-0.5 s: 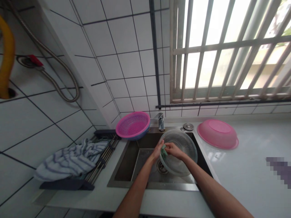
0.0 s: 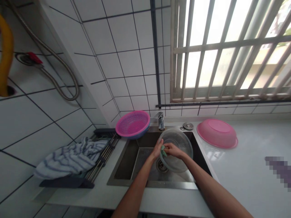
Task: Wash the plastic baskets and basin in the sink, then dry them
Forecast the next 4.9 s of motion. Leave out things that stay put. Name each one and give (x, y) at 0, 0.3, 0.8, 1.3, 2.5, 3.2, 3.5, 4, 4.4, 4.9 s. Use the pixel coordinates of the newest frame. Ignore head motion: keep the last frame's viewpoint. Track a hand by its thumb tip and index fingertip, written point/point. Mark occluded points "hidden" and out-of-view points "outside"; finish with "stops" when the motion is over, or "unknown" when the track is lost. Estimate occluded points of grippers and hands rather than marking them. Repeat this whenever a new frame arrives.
clear plastic basin: (176, 150) (181, 155) (176, 158) (179, 154) (181, 154) (177, 154) (181, 154) (180, 153) (177, 154) (176, 153)
green scouring pad: (163, 151) (168, 142) (164, 145) (163, 149) (167, 142) (162, 151) (169, 141) (172, 138) (163, 148) (162, 151)
right hand: (163, 153)/(164, 153) (167, 140)/(167, 140) (165, 144)/(164, 144) (164, 151)/(164, 151) (168, 141)/(167, 141) (164, 150)/(163, 150) (170, 142)/(169, 142) (173, 137)/(172, 137) (166, 147)/(165, 146) (164, 151)/(163, 151)

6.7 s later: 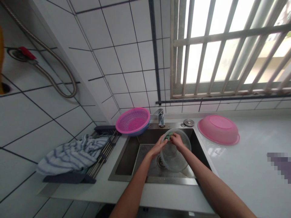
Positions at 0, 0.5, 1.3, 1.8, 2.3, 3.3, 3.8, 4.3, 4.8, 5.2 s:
clear plastic basin: (176, 150) (175, 148) (178, 150) (176, 148) (177, 150) (173, 151) (164, 151) (161, 151) stops
green scouring pad: (168, 138) (163, 147) (168, 138) (167, 138) (169, 136) (162, 147) (168, 136) (163, 137) stops
left hand: (167, 140)/(167, 135) (165, 137)/(166, 133) (166, 138)/(168, 137) (166, 139)/(164, 136) (165, 138)/(165, 135) (166, 139)/(165, 134) (162, 146)/(165, 137) (160, 146)/(160, 135) stops
right hand: (170, 137)/(169, 137) (164, 144)/(164, 144) (169, 138)/(168, 138) (167, 139)/(165, 138) (171, 135)/(170, 135) (164, 144)/(163, 144) (170, 137)/(169, 137) (165, 141)/(165, 137) (164, 141)/(164, 140) (165, 141)/(165, 140)

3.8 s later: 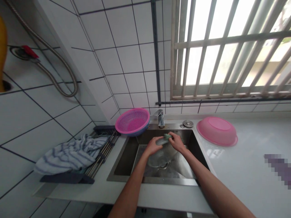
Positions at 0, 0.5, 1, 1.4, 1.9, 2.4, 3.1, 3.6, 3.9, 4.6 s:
left hand: (161, 147)/(164, 137) (159, 146)/(160, 136) (159, 146)/(160, 137) (158, 146)/(161, 137) (158, 141)/(160, 138) (161, 140)/(162, 139) (161, 140)/(161, 139) (158, 140)/(158, 138) (157, 138)/(157, 137) (160, 140)/(160, 138)
right hand: (170, 138)/(168, 138) (164, 141)/(165, 138) (163, 142)/(163, 140) (164, 142)/(165, 141) (164, 140)/(163, 138) (165, 140)/(163, 138) (166, 140)/(164, 138) (169, 139)/(167, 137) (167, 140)/(164, 138) (165, 140)/(164, 138)

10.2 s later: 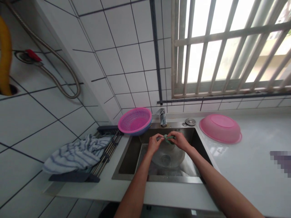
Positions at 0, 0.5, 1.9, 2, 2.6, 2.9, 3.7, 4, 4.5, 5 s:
clear plastic basin: (168, 153) (167, 152) (166, 144) (166, 147) (167, 149) (167, 148) (166, 147) (166, 145) (168, 150) (167, 146)

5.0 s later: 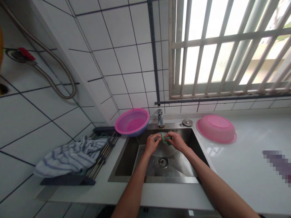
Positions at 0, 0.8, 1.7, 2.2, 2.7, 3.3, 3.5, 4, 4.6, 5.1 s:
clear plastic basin: (165, 147) (165, 148) (165, 149) (165, 152) (164, 153) (165, 147) (163, 149) (165, 153) (165, 152) (163, 148)

